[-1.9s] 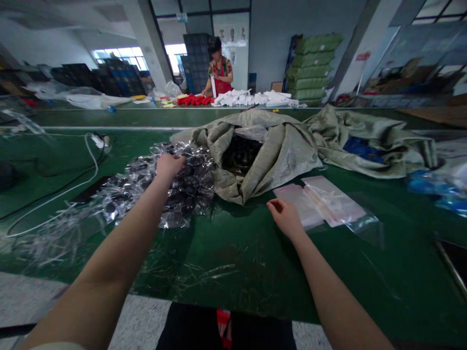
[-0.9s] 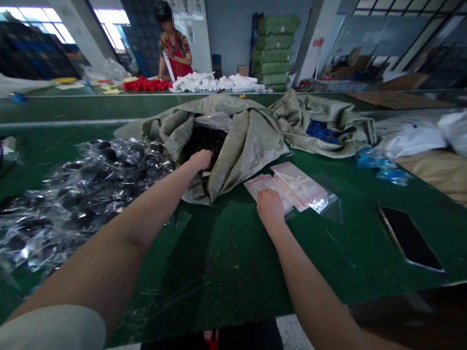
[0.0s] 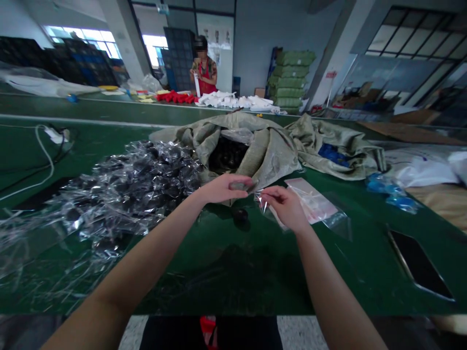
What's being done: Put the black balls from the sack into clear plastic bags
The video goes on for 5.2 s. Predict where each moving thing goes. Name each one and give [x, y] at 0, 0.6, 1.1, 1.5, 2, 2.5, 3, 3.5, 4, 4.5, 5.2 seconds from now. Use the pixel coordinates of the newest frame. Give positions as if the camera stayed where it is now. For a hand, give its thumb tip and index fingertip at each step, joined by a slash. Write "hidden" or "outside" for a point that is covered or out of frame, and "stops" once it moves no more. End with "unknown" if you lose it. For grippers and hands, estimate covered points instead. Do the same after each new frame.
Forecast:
black ball: [242, 215] [242, 215] [242, 215] [242, 215] [242, 215] [242, 215] [242, 215] [242, 215] [242, 215] [237, 191] [237, 185]
clear plastic bag: [269, 206] [240, 181] [238, 183] [239, 182] [236, 181] [235, 174] [234, 174] [230, 170] [228, 178] [225, 190] [227, 186]
left hand: [248, 194]/[252, 182] [240, 177]/[240, 173] [235, 177]/[237, 178] [234, 174]/[231, 178] [230, 174]/[227, 179] [227, 172]/[224, 180] [222, 170]/[218, 179] [220, 171]/[215, 180] [218, 170]/[214, 173] [220, 173]/[217, 175] [227, 176]/[224, 180]
right hand: [262, 196]/[261, 194] [240, 169]/[238, 174] [237, 175]/[240, 175] [246, 176]/[247, 173] [242, 176]/[241, 172] [245, 174]/[242, 172] [246, 174]/[243, 168] [247, 174]/[245, 166] [239, 179]/[238, 179] [238, 198]/[235, 193] [236, 192]/[238, 180]

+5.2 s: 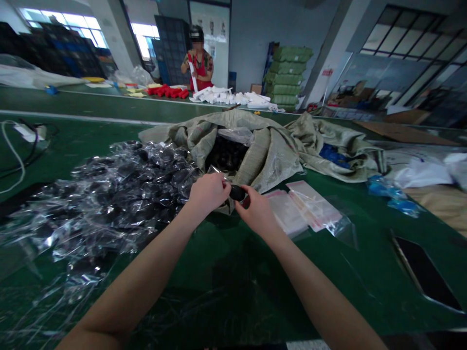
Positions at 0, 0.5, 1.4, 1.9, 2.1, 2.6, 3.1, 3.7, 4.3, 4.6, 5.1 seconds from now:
black ball: [237, 193] [241, 187] [243, 178] [238, 183] [239, 180] [232, 190] [233, 205] [236, 224] [234, 218] [240, 227] [234, 223]
clear plastic bag: [226, 193] [233, 194] [237, 188] [237, 188] [237, 183] [233, 184] [234, 201] [239, 216] [236, 210] [240, 221] [234, 217]
left hand: [227, 184]/[223, 187] [231, 184]/[228, 187] [234, 181]/[233, 188] [228, 174]/[228, 183] [227, 171]/[227, 179] [223, 170]/[225, 177] [228, 192]/[225, 204] [235, 198]/[231, 205] [236, 196]/[231, 203] [232, 202]/[227, 210] [229, 198]/[223, 208]
right hand: [237, 201]/[239, 188] [240, 194]/[245, 185] [250, 179]/[252, 171] [250, 168]/[249, 172] [250, 160]/[248, 164] [245, 163]/[243, 167] [241, 185]/[240, 189] [251, 196]/[254, 202] [242, 218]/[243, 222] [253, 212]/[253, 213] [243, 217]/[244, 214]

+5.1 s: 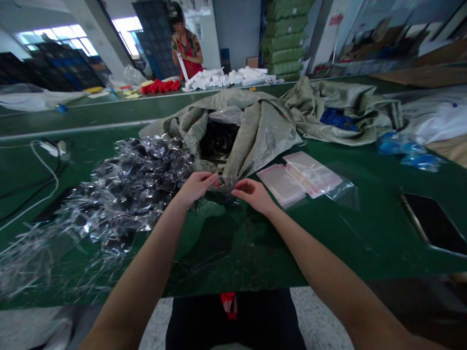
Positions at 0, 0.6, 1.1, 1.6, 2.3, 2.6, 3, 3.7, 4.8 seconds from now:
black ball: [228, 197] [230, 198] [233, 200] [234, 200] [233, 199] [234, 200] [234, 199] [232, 199] [236, 192]
clear plastic bag: [227, 192] [229, 192] [234, 197] [236, 197] [235, 196] [236, 196] [235, 196] [232, 196] [237, 191]
left hand: [219, 175]/[217, 186] [218, 176]/[215, 188] [235, 181]/[235, 177] [239, 182]/[239, 183] [239, 181]/[239, 183] [234, 175]/[234, 175] [242, 181]/[242, 179] [221, 164]/[223, 166] [228, 193]/[229, 198]
right hand: [234, 190]/[236, 189] [240, 184]/[240, 185] [241, 183]/[240, 182] [243, 184]/[239, 185] [244, 185]/[239, 185] [244, 186]/[240, 186] [244, 184]/[241, 185] [245, 184]/[242, 185] [256, 174]/[258, 175]

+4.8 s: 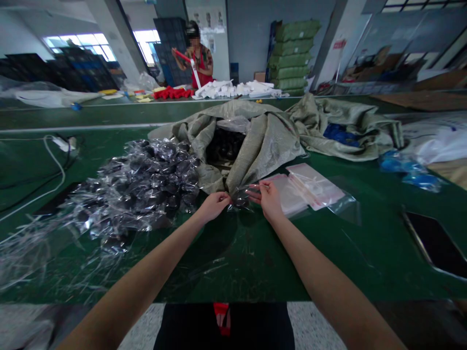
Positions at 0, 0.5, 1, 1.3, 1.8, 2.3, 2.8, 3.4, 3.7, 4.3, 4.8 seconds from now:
left hand: [231, 199]/[232, 205] [233, 196]/[233, 199] [232, 196]/[231, 199] [232, 195]/[232, 199] [234, 198]/[232, 201] [232, 197]/[230, 200] [230, 196]/[227, 198] [229, 195]/[228, 194] [230, 186]/[228, 199] [235, 200]/[231, 205] [237, 208]/[235, 207]
right hand: [260, 183]/[262, 184] [254, 187]/[256, 186] [248, 202]/[249, 203] [250, 199]/[251, 199] [247, 194]/[247, 194] [249, 191]/[249, 192] [249, 194]/[246, 193] [252, 195]/[248, 193] [254, 195]/[248, 192] [253, 190]/[255, 196] [255, 202]/[255, 200]

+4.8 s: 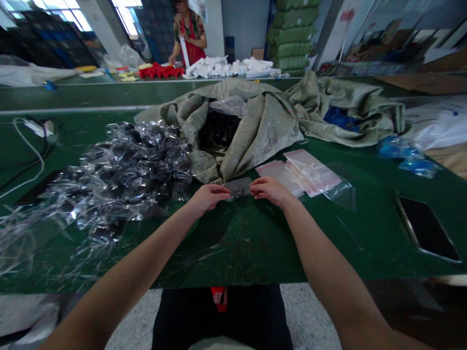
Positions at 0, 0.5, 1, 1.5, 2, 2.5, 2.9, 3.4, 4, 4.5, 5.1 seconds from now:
black ball: [238, 190] [238, 186] [237, 184] [236, 183] [237, 183] [239, 182] [236, 178] [237, 177] [179, 149] hidden hidden
clear plastic bag: [238, 188] [238, 184] [237, 183] [236, 181] [237, 181] [238, 180] [236, 177] [237, 175] [175, 150] hidden hidden
left hand: [232, 196]/[229, 195] [231, 191]/[228, 191] [228, 187]/[226, 189] [230, 187]/[227, 189] [232, 187]/[229, 188] [233, 186]/[232, 186] [234, 181]/[230, 182] [237, 182]/[230, 181] [181, 156]/[175, 159] [170, 125]/[166, 123] [229, 145]/[227, 136]
right hand: [251, 190]/[250, 187] [250, 187]/[249, 186] [249, 186]/[248, 185] [249, 184]/[248, 182] [251, 182]/[251, 180] [250, 180]/[250, 178] [247, 177]/[249, 175] [246, 176]/[249, 179] [246, 176]/[244, 181] [270, 181]/[270, 182] [274, 173]/[276, 176]

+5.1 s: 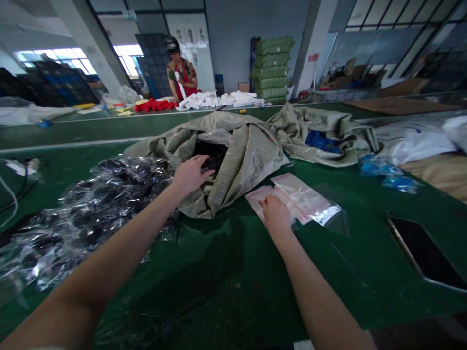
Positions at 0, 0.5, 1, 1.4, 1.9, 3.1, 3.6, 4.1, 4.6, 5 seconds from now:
black ball: hidden [201, 217] [225, 234] stops
clear plastic bag: [266, 202] [233, 224] [233, 210] [235, 214] [231, 214] [235, 210] [234, 213] [230, 214] stops
left hand: [215, 177]/[213, 168] [215, 207]/[220, 205] [228, 204]/[226, 204] [239, 217]/[236, 207] [230, 213]/[234, 209] [224, 208]/[221, 211] [220, 210]/[217, 215] [219, 208]/[217, 210] [220, 207]/[215, 207] [219, 211]/[214, 216]
right hand: [263, 201]/[265, 204] [242, 204]/[244, 206] [238, 207]/[240, 207] [239, 204]/[238, 206] [233, 212]/[231, 210] [240, 210]/[244, 216] [239, 213]/[243, 219] [231, 218]/[233, 212] [237, 212]/[237, 214] [238, 213]/[236, 214]

